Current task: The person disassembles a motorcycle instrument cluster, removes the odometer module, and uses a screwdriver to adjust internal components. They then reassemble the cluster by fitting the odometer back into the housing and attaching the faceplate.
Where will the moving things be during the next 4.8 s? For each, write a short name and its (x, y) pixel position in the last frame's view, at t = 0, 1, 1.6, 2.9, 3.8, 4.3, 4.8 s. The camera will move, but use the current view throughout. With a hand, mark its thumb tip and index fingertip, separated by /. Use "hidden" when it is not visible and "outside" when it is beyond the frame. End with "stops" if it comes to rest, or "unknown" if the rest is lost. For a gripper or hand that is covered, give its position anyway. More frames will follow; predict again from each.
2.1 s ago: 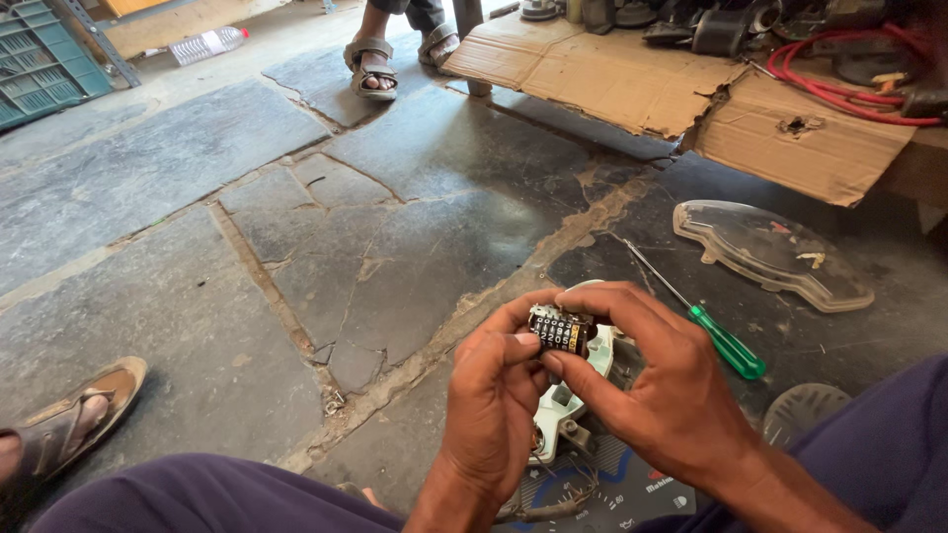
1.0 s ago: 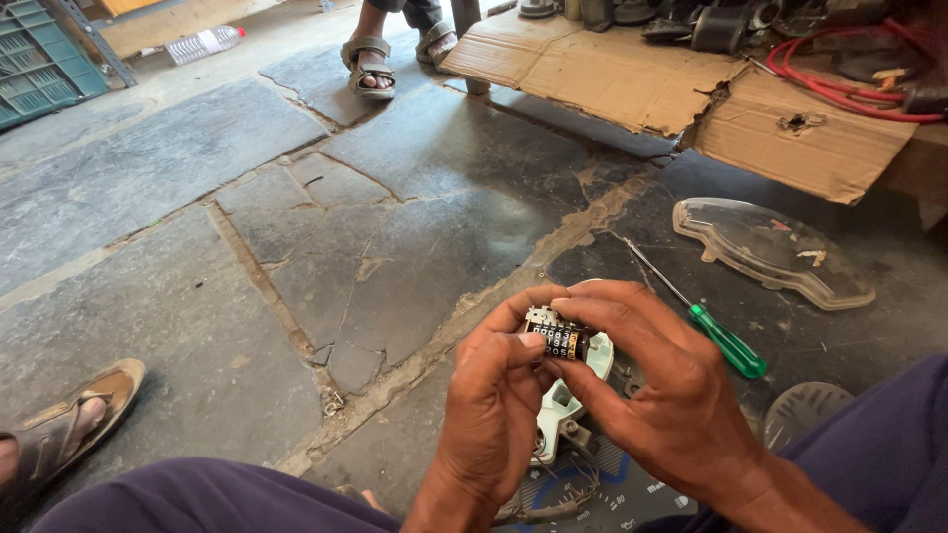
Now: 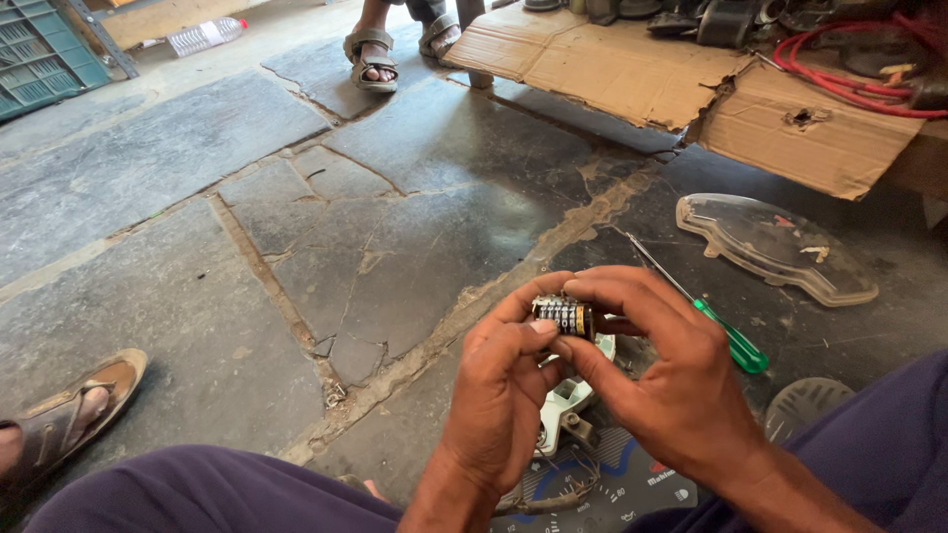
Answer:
odometer module with number wheels: (561, 317) (564, 314) (573, 306) (568, 302) (628, 277) (641, 263) (631, 262)
pale green instrument cluster housing: (564, 391) (564, 391) (564, 391) (564, 391) (564, 391) (554, 360) (556, 365)
left hand: (537, 322)/(569, 282) (567, 320)/(559, 283) (581, 339)/(557, 282) (581, 338)/(543, 273) (580, 367)/(489, 292) (517, 347)/(481, 341) (524, 338)/(513, 349)
right hand: (566, 347)/(569, 290) (586, 325)/(580, 288) (594, 316)/(590, 274) (593, 318)/(589, 273) (665, 261)/(639, 265) (689, 248)/(658, 257) (678, 247)/(642, 263)

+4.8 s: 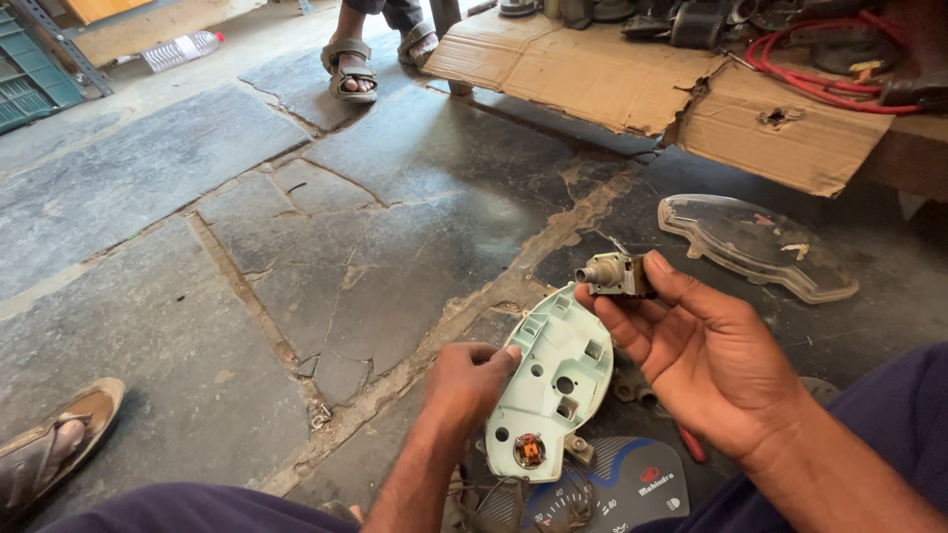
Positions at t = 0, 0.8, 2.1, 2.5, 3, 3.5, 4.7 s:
odometer module with number wheels: (618, 274) (591, 286) (596, 296) (599, 293) (598, 288) (597, 286) (587, 299)
pale green instrument cluster housing: (548, 382) (537, 409) stops
left hand: (516, 352)/(506, 362) (518, 294)/(554, 326) (549, 320)/(561, 325) (551, 320)/(563, 326) (554, 322)/(565, 328) (562, 331)/(570, 336) (557, 317)/(581, 361)
right hand: (664, 257)/(629, 275) (630, 287)/(599, 260) (636, 311)/(604, 245) (641, 303)/(604, 244) (633, 293)/(602, 251) (631, 293)/(605, 255) (624, 295)/(594, 259)

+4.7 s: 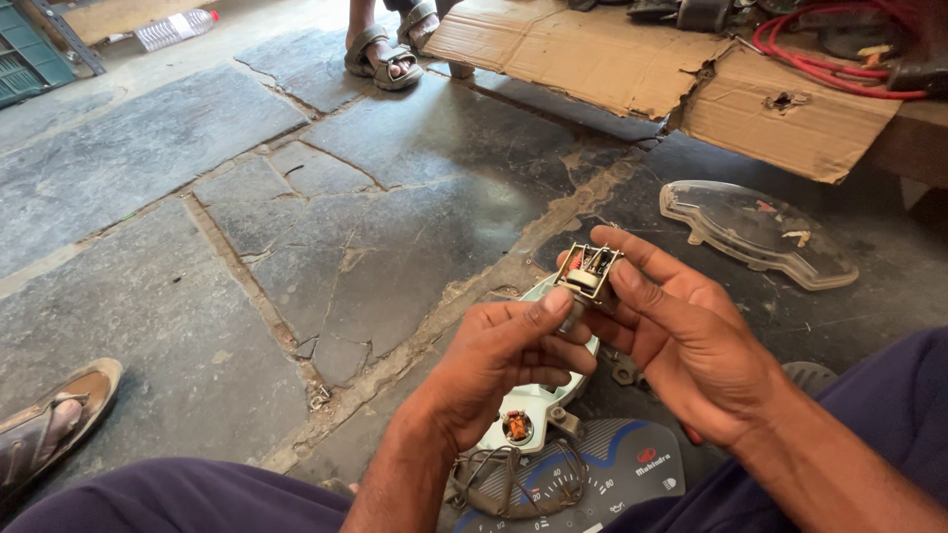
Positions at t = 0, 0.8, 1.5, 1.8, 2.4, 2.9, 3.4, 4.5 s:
odometer module with number wheels: (587, 274) (587, 276) (586, 281) (587, 288) (581, 288) (569, 295) (566, 294) (568, 281)
left hand: (556, 291)/(579, 337) (565, 308)/(584, 327) (577, 324)/(585, 329) (589, 332)/(589, 331) (587, 329)/(583, 306) (555, 312)/(577, 312) (559, 311)/(581, 311) (592, 313)/(581, 299)
right hand: (624, 269)/(594, 235) (638, 265)/(583, 233) (640, 266)/(580, 234) (638, 276)/(579, 232) (628, 285)/(572, 238) (605, 303)/(573, 248) (605, 283)/(580, 244) (610, 274)/(582, 241)

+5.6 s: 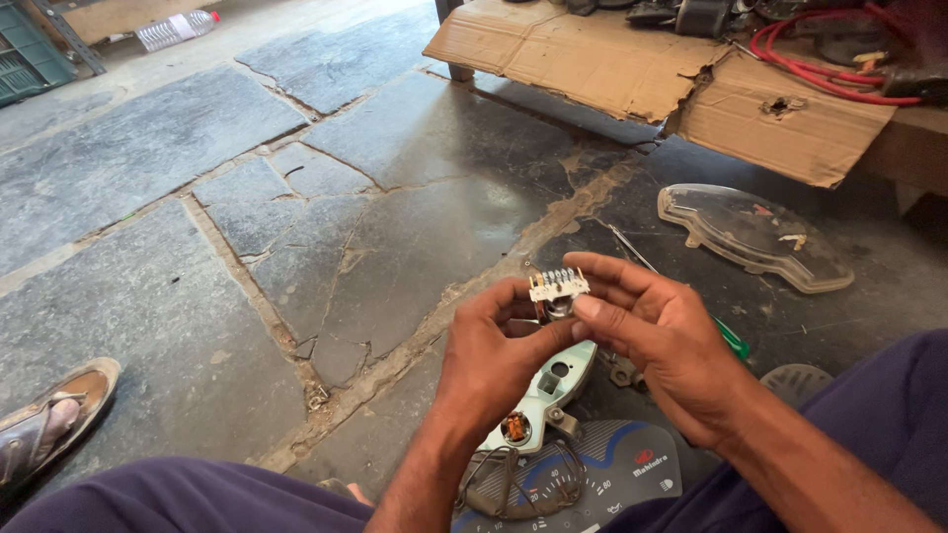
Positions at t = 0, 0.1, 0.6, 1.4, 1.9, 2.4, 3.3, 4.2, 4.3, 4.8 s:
odometer module with number wheels: (558, 292) (548, 284) (556, 292) (570, 296) (575, 298) (584, 306) (586, 310) (627, 272) (615, 278) (601, 316)
pale green instrument cluster housing: (547, 381) (547, 381) (547, 381) (547, 381) (547, 381) (547, 381) (547, 381) (536, 351) (535, 347) (546, 352)
left hand: (583, 327)/(560, 294) (576, 313)/(558, 286) (569, 324)/(551, 295) (575, 327)/(565, 306) (578, 337)/(570, 311) (589, 348)/(585, 322) (591, 360)/(584, 344) (509, 344)/(463, 323) (513, 357)/(472, 350) (533, 345)/(514, 346)
right hand: (584, 304)/(566, 267) (593, 291)/(576, 265) (571, 318)/(561, 258) (571, 320)/(584, 273) (572, 323)/(587, 272) (584, 329)/(583, 295) (585, 329)/(582, 304) (628, 275)/(631, 253) (617, 281)/(627, 236) (601, 311)/(603, 288)

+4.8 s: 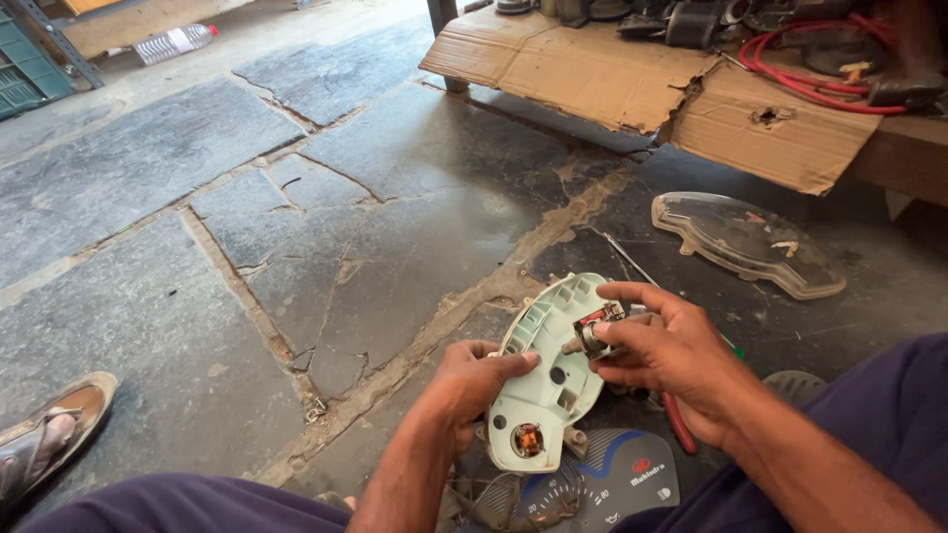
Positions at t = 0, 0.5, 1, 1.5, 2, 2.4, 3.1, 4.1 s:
odometer module with number wheels: (600, 330) (604, 321) (611, 305) (582, 306) (583, 299) (585, 296) (571, 316) (433, 256)
pale green instrument cluster housing: (547, 370) (556, 333) (575, 326) (554, 319) (551, 313) (552, 310) (551, 301) (454, 282)
left hand: (533, 360)/(515, 360) (536, 341)/(516, 317) (552, 361)/(542, 323) (536, 351)/(541, 309) (526, 348)/(544, 298) (513, 333)/(542, 305) (587, 328)/(545, 319) (380, 290)/(446, 252)
right hand: (601, 326)/(602, 302) (586, 323)/(592, 307) (578, 304)/(625, 283) (583, 328)/(593, 279) (592, 333)/(590, 278) (589, 299)/(610, 258) (565, 351)/(600, 275) (457, 464)/(450, 341)

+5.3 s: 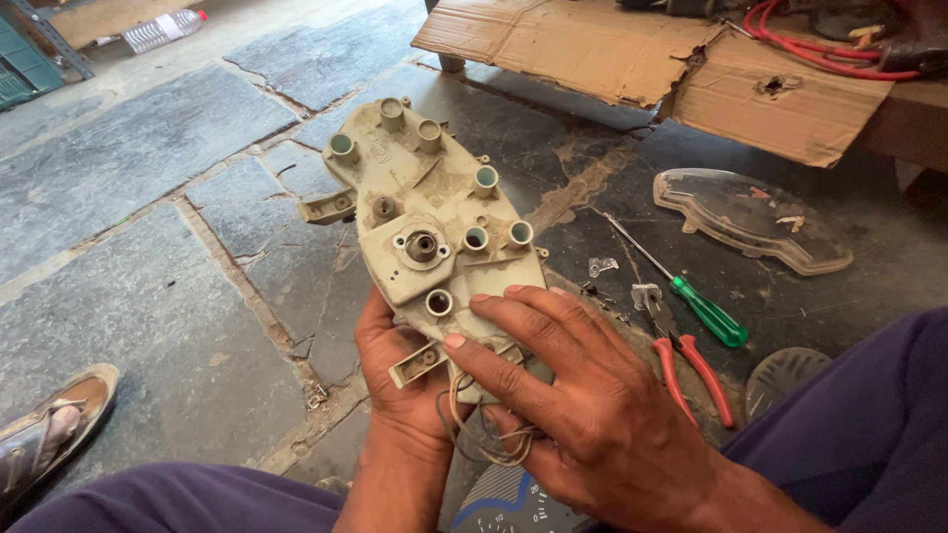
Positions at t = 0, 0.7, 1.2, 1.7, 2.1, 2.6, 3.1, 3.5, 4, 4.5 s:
odometer module with number wheels: (422, 246) (430, 237) (454, 225) (448, 235) (458, 236) (459, 240) (460, 248) (400, 252) (375, 247) (428, 254)
pale green instrument cluster housing: (443, 244) (451, 236) (470, 226) (468, 235) (476, 241) (477, 244) (476, 248) (432, 264) (404, 262) (449, 269)
left hand: (393, 260)/(446, 237) (390, 261)/(444, 242) (383, 243)/(443, 229) (397, 255)/(448, 248) (425, 263)/(456, 253) (430, 266)/(457, 254) (431, 271)/(458, 261) (387, 268)/(407, 260) (358, 267)/(374, 261) (408, 276)/(426, 269)
right hand: (497, 422)/(452, 345) (501, 412)/(460, 335) (516, 397)/(470, 320) (515, 398)/(475, 322) (516, 395)/(476, 320) (520, 393)/(482, 323) (522, 397)/(485, 330) (540, 408)/(543, 260) (663, 309)/(650, 296) (617, 322)/(612, 315)

